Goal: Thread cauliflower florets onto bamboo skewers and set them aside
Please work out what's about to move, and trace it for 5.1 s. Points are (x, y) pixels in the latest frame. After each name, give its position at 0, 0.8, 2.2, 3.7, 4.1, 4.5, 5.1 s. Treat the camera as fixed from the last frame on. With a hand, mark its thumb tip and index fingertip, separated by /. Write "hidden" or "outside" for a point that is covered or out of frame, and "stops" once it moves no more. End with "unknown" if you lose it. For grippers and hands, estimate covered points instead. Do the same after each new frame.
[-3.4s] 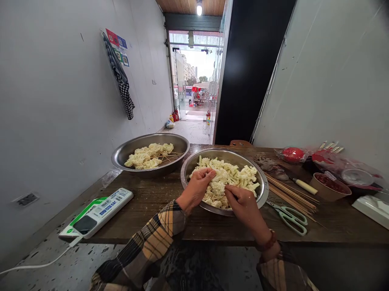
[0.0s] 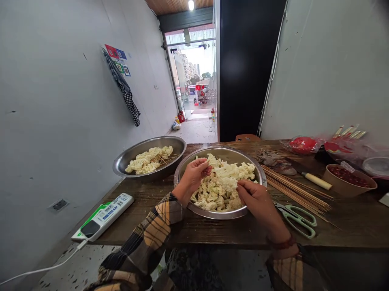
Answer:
bamboo skewer loaded with cauliflower: (227, 177) (221, 181) stops
cauliflower floret: (211, 160) (207, 160) (208, 161) (209, 163) (211, 163) (217, 166) (217, 166)
left hand: (211, 162)/(209, 162) (207, 162)/(206, 163) (206, 162)/(208, 165) (207, 165)/(210, 168) (210, 165)/(211, 170) (217, 169)/(217, 174) (216, 167)/(216, 175)
right hand: (237, 185)/(236, 194) (229, 190)/(225, 192) (231, 190)/(226, 192) (232, 191)/(227, 190) (231, 190)/(227, 193) (231, 190)/(230, 197) (231, 189)/(232, 199)

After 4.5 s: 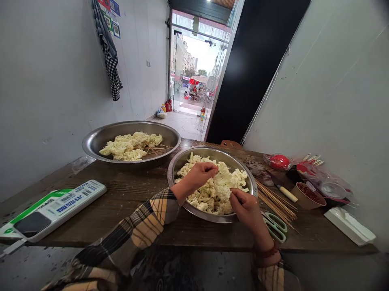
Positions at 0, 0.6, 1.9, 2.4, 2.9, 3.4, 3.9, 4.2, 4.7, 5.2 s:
bamboo skewer loaded with cauliflower: (224, 182) (225, 182) (225, 185) (238, 177) (241, 177) (238, 176) (239, 176) (235, 177) (224, 183) (223, 183)
cauliflower floret: hidden hidden hidden hidden hidden hidden (220, 175) (217, 170) (213, 163) (211, 162)
left hand: (221, 172)/(219, 176) (223, 169)/(219, 177) (225, 172)/(221, 179) (214, 176)/(217, 178) (214, 185)/(222, 181) (217, 185)/(219, 187) (216, 182)/(219, 180) (218, 172)/(219, 170) (218, 167)/(218, 166) (213, 165)/(212, 162)
right hand: (231, 194)/(228, 202) (231, 193)/(230, 203) (232, 194)/(229, 201) (241, 192)/(240, 203) (241, 192)/(240, 203) (241, 191)/(240, 202) (241, 192)/(241, 202) (240, 192)/(239, 204) (232, 196)/(233, 207) (232, 196)/(232, 206)

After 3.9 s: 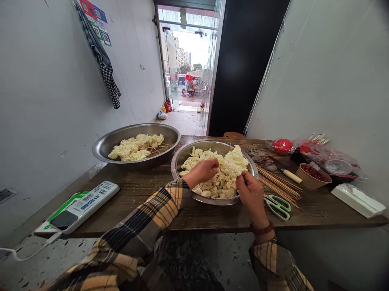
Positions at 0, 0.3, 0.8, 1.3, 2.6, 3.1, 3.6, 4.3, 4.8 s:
bamboo skewer loaded with cauliflower: (236, 162) (233, 163) (222, 170) (221, 170) (221, 169) (223, 170) (227, 170) (221, 170) (222, 172)
cauliflower floret: (219, 164) (215, 159) (210, 153) (208, 152) (210, 155) (213, 155) (218, 158) (215, 159) (217, 161)
left hand: (216, 171)/(220, 169) (216, 160)/(218, 159) (214, 156)/(216, 155) (210, 155)/(209, 152) (210, 159)/(209, 155) (213, 160)/(210, 157) (217, 162)/(216, 160) (215, 158)/(215, 160) (217, 160)/(217, 164)
right hand: (239, 176)/(239, 186) (238, 177)/(239, 187) (231, 181)/(233, 191) (230, 181)/(232, 190) (231, 180)/(232, 189) (232, 181)/(234, 190) (234, 183)/(238, 191) (230, 181)/(231, 189) (232, 183)/(229, 189)

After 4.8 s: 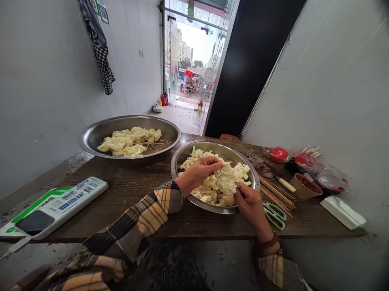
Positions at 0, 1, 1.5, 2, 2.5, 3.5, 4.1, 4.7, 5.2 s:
bamboo skewer loaded with cauliflower: (227, 177) (245, 158) (244, 156) (238, 162) (225, 160) (228, 160) (230, 161) (225, 162) (224, 164)
left hand: (225, 164)/(222, 168) (214, 149)/(215, 153) (215, 150)/(216, 154) (214, 150)/(216, 154) (226, 164)/(228, 154) (228, 167)/(226, 156) (226, 164)/(227, 156) (223, 162)/(225, 156) (213, 149)/(219, 154)
right hand: (237, 189)/(233, 196) (246, 176)/(239, 176) (246, 177)/(239, 176) (241, 180)/(236, 180) (233, 181)/(229, 184) (234, 180)/(229, 185) (236, 180)/(230, 182) (232, 182)/(227, 185) (231, 181)/(225, 183)

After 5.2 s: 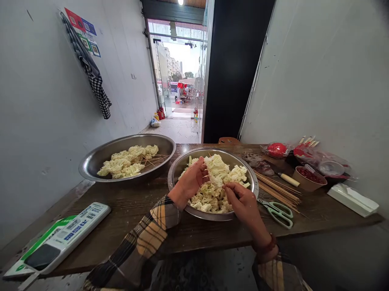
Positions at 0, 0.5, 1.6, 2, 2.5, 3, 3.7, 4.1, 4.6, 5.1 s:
bamboo skewer loaded with cauliflower: (217, 171) (211, 170) (215, 177) (218, 178) (218, 175) (235, 166) (231, 177) (188, 151) (158, 149) (152, 154)
left hand: (204, 159)/(211, 163) (216, 170)/(215, 161) (206, 163)/(207, 164) (211, 165)/(208, 169) (208, 162)/(211, 165) (202, 158)/(205, 162) (199, 172)/(200, 174) (211, 207)/(210, 203) unknown
right hand: (226, 188)/(222, 190) (225, 188)/(219, 190) (223, 191)/(219, 190) (225, 193)/(220, 189) (226, 190)/(222, 194) (238, 184)/(234, 185) (232, 191)/(232, 193) (183, 158)/(191, 166) (154, 152)/(155, 158) (158, 153)/(158, 156)

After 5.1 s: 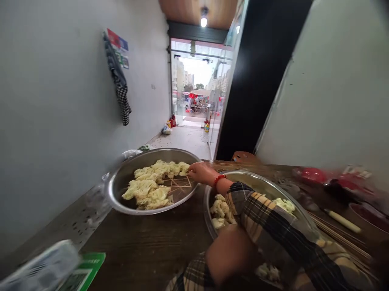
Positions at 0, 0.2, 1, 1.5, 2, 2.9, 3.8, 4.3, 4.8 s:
thin bamboo skewer: hidden hidden hidden hidden (306, 218) (307, 219) (343, 262) (349, 260) (320, 229)
cauliflower floret: hidden hidden (259, 218) (257, 215) (253, 212) (251, 214) (326, 222) (332, 220) (312, 216)
cauliflower floret: hidden hidden hidden hidden hidden hidden hidden (282, 210) (294, 202)
left hand: (270, 263)/(271, 250) (265, 253)/(262, 245) (267, 226)/(254, 217) (266, 220)/(255, 214) (261, 212)/(251, 210) (257, 213)/(251, 213) (281, 203)/(279, 199) (281, 217)/(283, 215) (293, 201)/(289, 198)
right hand: (192, 173)/(191, 176) (227, 175)/(221, 172) (345, 223)/(333, 218) (314, 224)/(311, 225) (309, 223)/(307, 225) (314, 224)/(300, 218) (343, 232)/(326, 223) (346, 232)/(329, 223) (326, 229)/(307, 221)

